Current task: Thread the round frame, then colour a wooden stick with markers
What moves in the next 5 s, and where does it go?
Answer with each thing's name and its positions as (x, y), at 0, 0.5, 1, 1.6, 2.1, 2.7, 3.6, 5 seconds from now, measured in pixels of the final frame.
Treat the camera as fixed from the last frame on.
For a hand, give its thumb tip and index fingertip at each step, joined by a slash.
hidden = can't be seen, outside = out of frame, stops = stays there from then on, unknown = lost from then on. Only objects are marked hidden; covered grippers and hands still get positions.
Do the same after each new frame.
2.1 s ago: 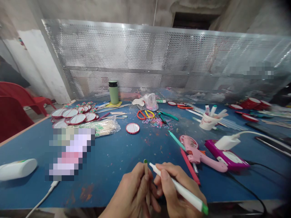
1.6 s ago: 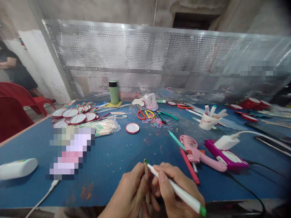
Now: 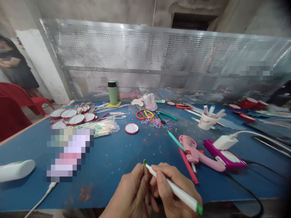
white marker with green end: (174, 188) (174, 187) (175, 188) (176, 187) (179, 187) (178, 181) (172, 174) (173, 175)
left hand: (155, 171)/(153, 187) (156, 172)/(153, 187) (156, 172)/(152, 186) (154, 173)/(153, 186) (154, 173)/(152, 187) (147, 170)/(151, 178) (152, 176)/(150, 178) (150, 169)/(147, 165)
right hand: (159, 174)/(152, 171) (160, 174)/(152, 171) (160, 174)/(153, 170) (161, 172)/(154, 170) (164, 170)/(157, 170) (166, 166)/(157, 161) (161, 162)/(153, 158) (162, 166)/(154, 161)

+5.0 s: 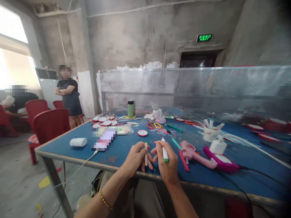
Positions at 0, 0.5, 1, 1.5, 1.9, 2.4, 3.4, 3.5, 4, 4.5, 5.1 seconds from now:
wooden stick with green tip: (146, 154) (147, 154) (149, 157) (152, 154) (154, 156) (153, 159) (152, 155) (152, 155) (152, 157) stops
white marker with green end: (165, 151) (165, 150) (173, 152) (176, 150) (177, 153) (173, 152) (170, 150) (169, 151) (170, 155) (169, 155) (168, 155)
left hand: (151, 146)/(150, 148) (152, 151)/(151, 150) (156, 150)/(154, 154) (159, 148)/(158, 152) (160, 149)/(159, 156) (159, 151)/(159, 155) (157, 148)/(156, 156) (157, 148)/(156, 156) (158, 151)/(158, 157) stops
right hand: (158, 144)/(154, 144) (159, 143)/(155, 142) (167, 143)/(162, 137) (166, 143)/(163, 140) (167, 144)/(164, 145) (163, 145)/(161, 146) (159, 144)/(158, 144) (160, 144)/(159, 146) (160, 147)/(160, 154) stops

